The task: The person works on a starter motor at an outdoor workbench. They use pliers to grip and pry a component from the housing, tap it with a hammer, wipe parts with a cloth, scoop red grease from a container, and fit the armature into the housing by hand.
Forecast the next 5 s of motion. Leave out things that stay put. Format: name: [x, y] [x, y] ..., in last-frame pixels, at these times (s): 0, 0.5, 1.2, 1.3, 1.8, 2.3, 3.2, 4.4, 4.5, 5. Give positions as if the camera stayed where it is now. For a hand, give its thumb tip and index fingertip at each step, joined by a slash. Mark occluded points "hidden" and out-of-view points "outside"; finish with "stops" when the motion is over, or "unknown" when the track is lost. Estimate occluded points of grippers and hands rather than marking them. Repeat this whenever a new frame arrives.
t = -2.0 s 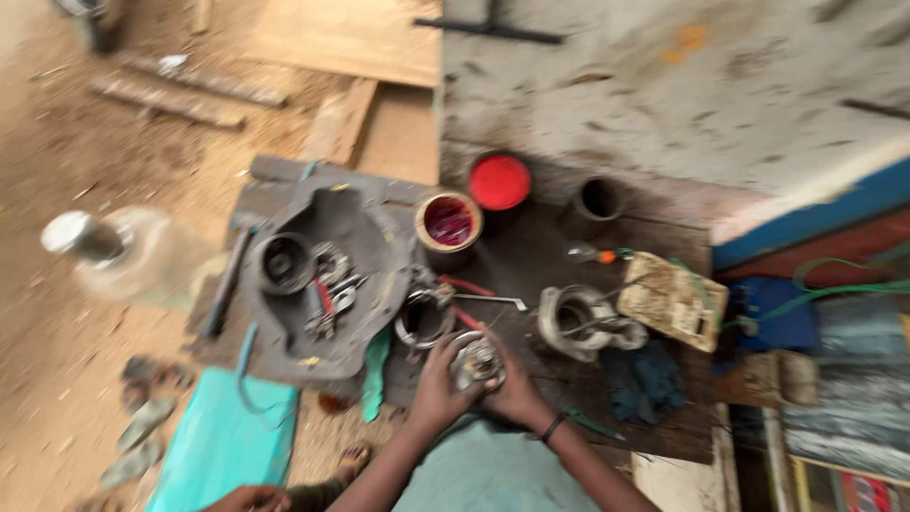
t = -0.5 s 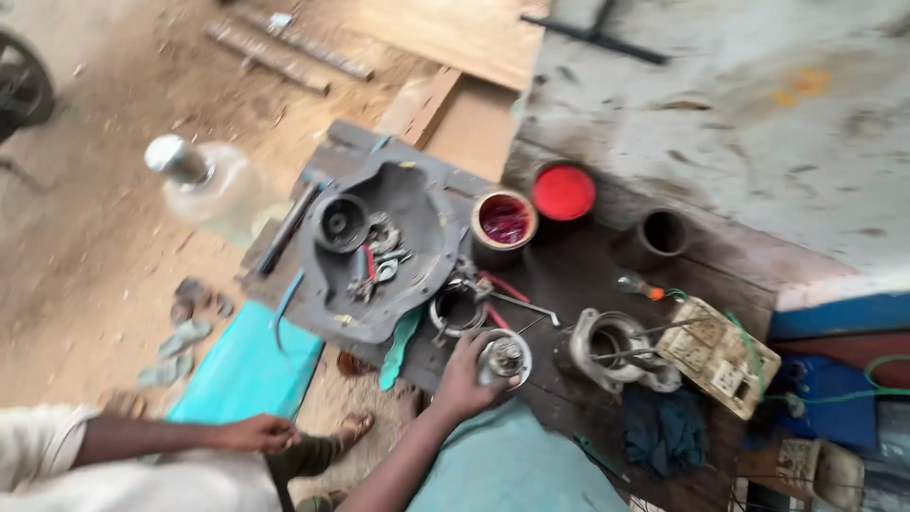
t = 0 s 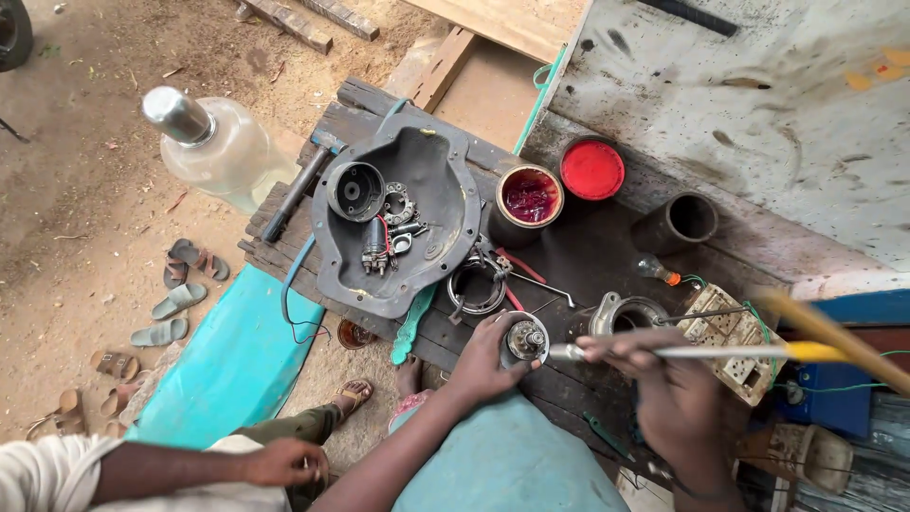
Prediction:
round metal starter armature assembly: [525, 341] [523, 340] [523, 339] [523, 338] [509, 329] [512, 335] [515, 337] [505, 334] [505, 332] [513, 335]
yellow T-handle socket wrench: [803, 351] [695, 322] [686, 315] [684, 316] [669, 318] [672, 304] [655, 307] [638, 294] [630, 296] [616, 300]
left hand: [535, 365]/[522, 315] [534, 367]/[526, 317] [534, 367]/[526, 315] [534, 366]/[525, 313] [539, 352]/[537, 317] [535, 345]/[535, 321] [539, 347]/[542, 333] [532, 344]/[537, 331] [529, 343]/[536, 331] [525, 345]/[534, 339]
right hand: [644, 353]/[624, 350] [586, 332]/[580, 330] [580, 329]/[572, 328] [578, 329]/[571, 328] [566, 325]/[559, 325] [570, 317]/[564, 320] [559, 323]/[546, 323] [521, 272]/[521, 253] [523, 273]/[525, 258] [514, 284]/[524, 278]

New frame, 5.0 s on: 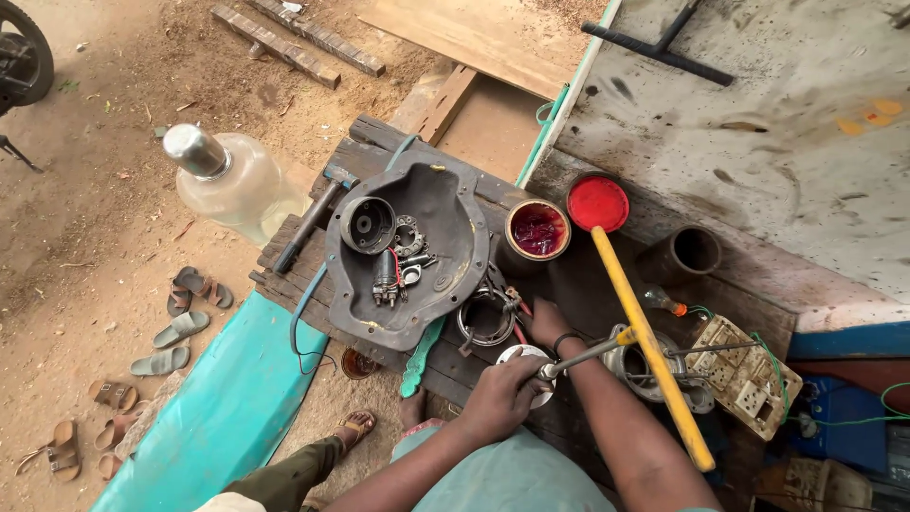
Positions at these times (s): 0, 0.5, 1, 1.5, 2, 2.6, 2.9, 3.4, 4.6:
round metal starter armature assembly: [528, 371] [534, 373] [540, 373] [538, 375] [540, 378] [542, 372] [541, 374] [543, 380] [542, 383]
yellow T-handle socket wrench: [628, 336] [636, 339] [631, 344] [615, 361] [631, 342] [650, 344] [632, 346] [672, 369] [679, 355]
red-handled pliers: [518, 309] [534, 298] [565, 301] [692, 327] outside [702, 346] outside [719, 365] [569, 420]
left hand: [540, 382]/[549, 376] [543, 385]/[555, 373] [552, 380]/[560, 370] [548, 378]/[558, 366] [551, 379]/[559, 368] [552, 378]/[561, 366] [553, 375]/[563, 364] [554, 383]/[562, 369] [554, 387]/[564, 371]
right hand: [521, 315]/[531, 309] [547, 327]/[547, 317] [568, 353]/[575, 328] [664, 395]/[683, 352] [804, 407]/[770, 342] [791, 386]/[751, 336] [845, 371]/[839, 333] [765, 409]/[725, 338] [591, 394]/[605, 354]

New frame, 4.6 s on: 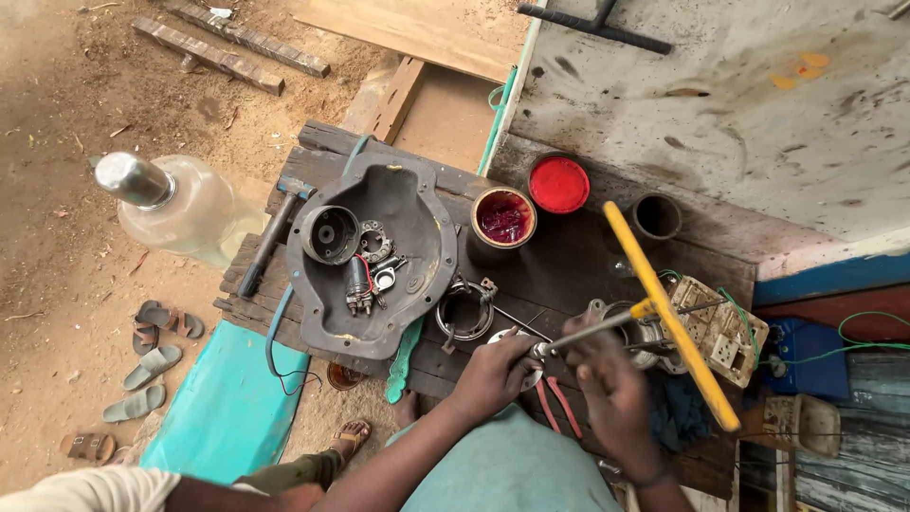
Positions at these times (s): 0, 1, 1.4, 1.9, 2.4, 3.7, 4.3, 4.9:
yellow T-handle socket wrench: [644, 309] [657, 359] [613, 418] [735, 350] [673, 326] [698, 295] [704, 288] [706, 284]
right hand: [566, 359]/[575, 319] [631, 400]/[627, 392] [615, 455]/[613, 449] [625, 349]/[619, 338] [592, 339]/[582, 326] [612, 320]/[605, 305] [615, 317]/[609, 301] [617, 316]/[610, 299]

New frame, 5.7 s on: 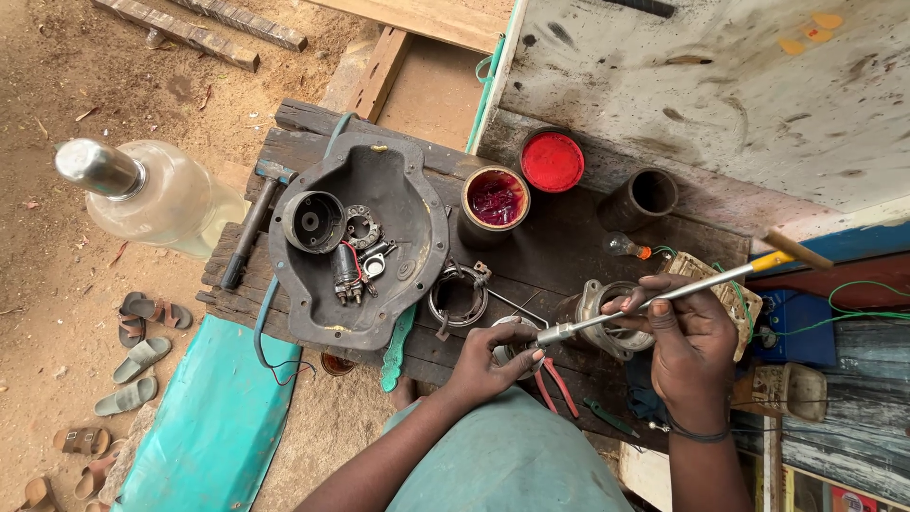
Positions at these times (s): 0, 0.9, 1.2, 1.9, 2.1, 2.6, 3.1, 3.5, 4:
yellow T-handle socket wrench: [761, 265] [711, 300] [710, 302] [689, 305] [681, 303] [652, 292] [647, 281] [652, 284] [620, 291]
left hand: [541, 355]/[540, 338] [535, 350]/[536, 332] [536, 350]/[537, 331] [538, 353]/[541, 329] [543, 356]/[543, 329] [536, 348]/[536, 328] [539, 347]/[537, 328] [540, 345]/[541, 319] [526, 339]/[534, 318]
right hand: [650, 301]/[643, 283] [618, 321]/[609, 304] [619, 324]/[607, 307] [607, 325]/[596, 311] [601, 326]/[592, 316] [580, 318]/[569, 313] [573, 320]/[567, 308] [578, 316]/[572, 308] [568, 320]/[558, 295]

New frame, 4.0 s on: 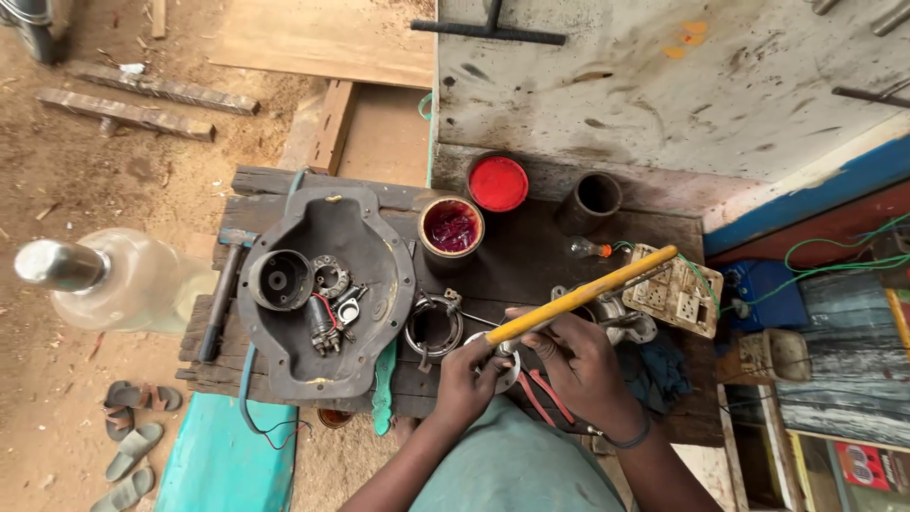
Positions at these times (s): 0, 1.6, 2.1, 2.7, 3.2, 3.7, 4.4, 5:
yellow T-handle socket wrench: [576, 299] [583, 297] [593, 298] [597, 293] [578, 298] [590, 310] [580, 291] [579, 289]
red-handled pliers: [537, 390] [608, 393] [680, 345] [658, 323] [625, 331] [634, 339] [718, 393] [552, 399]
right hand: [527, 334]/[516, 312] [634, 436]/[626, 400] [728, 429]/[708, 338] [682, 431]/[676, 313] [651, 426]/[632, 312] [664, 431]/[653, 325] [686, 426]/[714, 358] [551, 402]/[550, 374]

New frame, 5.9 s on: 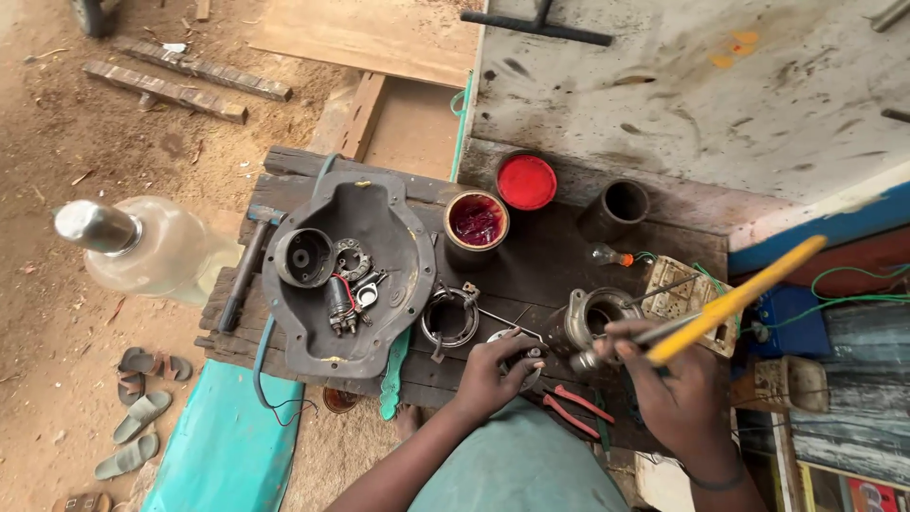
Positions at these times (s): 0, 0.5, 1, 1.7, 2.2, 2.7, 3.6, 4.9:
yellow T-handle socket wrench: [718, 313] [530, 302] [544, 259] stops
red-handled pliers: [563, 404] [563, 404] [563, 404] [582, 405] [605, 419] [632, 399] [656, 376] [638, 355]
left hand: [538, 360]/[541, 343] [516, 365]/[521, 348] [521, 371]/[527, 352] [517, 358]/[523, 346] [518, 363]/[525, 359] [528, 351]/[545, 358] [540, 345]/[540, 354] [529, 323]/[553, 342]
right hand: [620, 345]/[612, 334] [549, 363]/[538, 359] [537, 362]/[538, 335] [550, 412]/[550, 415] [564, 432]/[566, 443] [570, 432]/[580, 419] [579, 416]/[595, 419] [592, 401]/[580, 392]

